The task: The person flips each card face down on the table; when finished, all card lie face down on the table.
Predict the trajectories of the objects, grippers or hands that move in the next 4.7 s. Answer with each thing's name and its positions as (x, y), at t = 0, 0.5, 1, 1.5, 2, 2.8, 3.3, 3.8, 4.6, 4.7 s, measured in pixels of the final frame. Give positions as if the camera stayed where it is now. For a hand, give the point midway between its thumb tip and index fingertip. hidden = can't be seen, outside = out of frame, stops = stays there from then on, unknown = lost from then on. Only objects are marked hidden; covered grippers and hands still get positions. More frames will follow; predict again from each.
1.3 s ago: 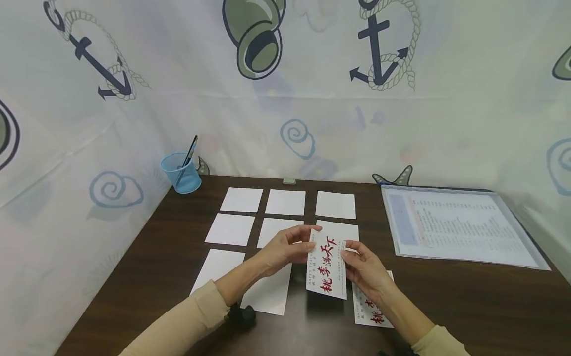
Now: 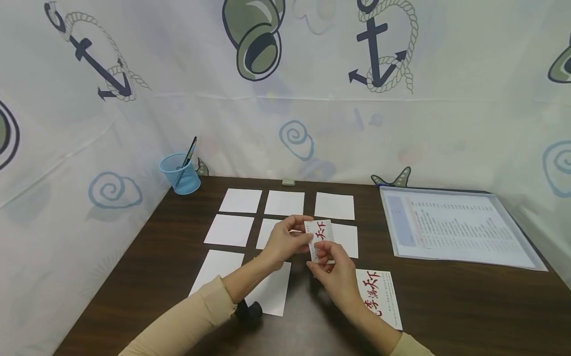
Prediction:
white card with red calligraphy: (319, 241) (311, 244) (317, 234) (323, 242) (321, 275) (321, 290) stops
left hand: (305, 227) (307, 224) (294, 223) (297, 239) (296, 268) (296, 284) (296, 287) (328, 271) (350, 277) (350, 278)
right hand: (305, 255) (311, 250) (330, 239) (334, 249) (333, 280) (334, 293) (334, 293) (369, 269) (382, 278) (383, 277)

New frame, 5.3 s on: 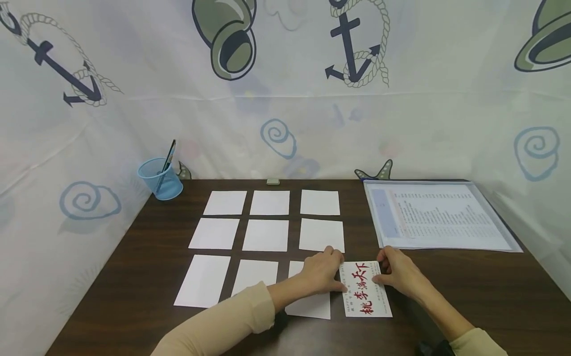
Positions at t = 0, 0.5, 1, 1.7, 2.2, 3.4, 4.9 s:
white card with red calligraphy: (365, 289) (365, 287) (361, 275) (351, 263) (344, 249) (334, 241) (361, 269)
left hand: (336, 275) (336, 273) (338, 255) (325, 241) (319, 231) (325, 221) (333, 268)
right hand: (369, 271) (370, 265) (371, 254) (359, 243) (337, 251) (342, 244) (370, 274)

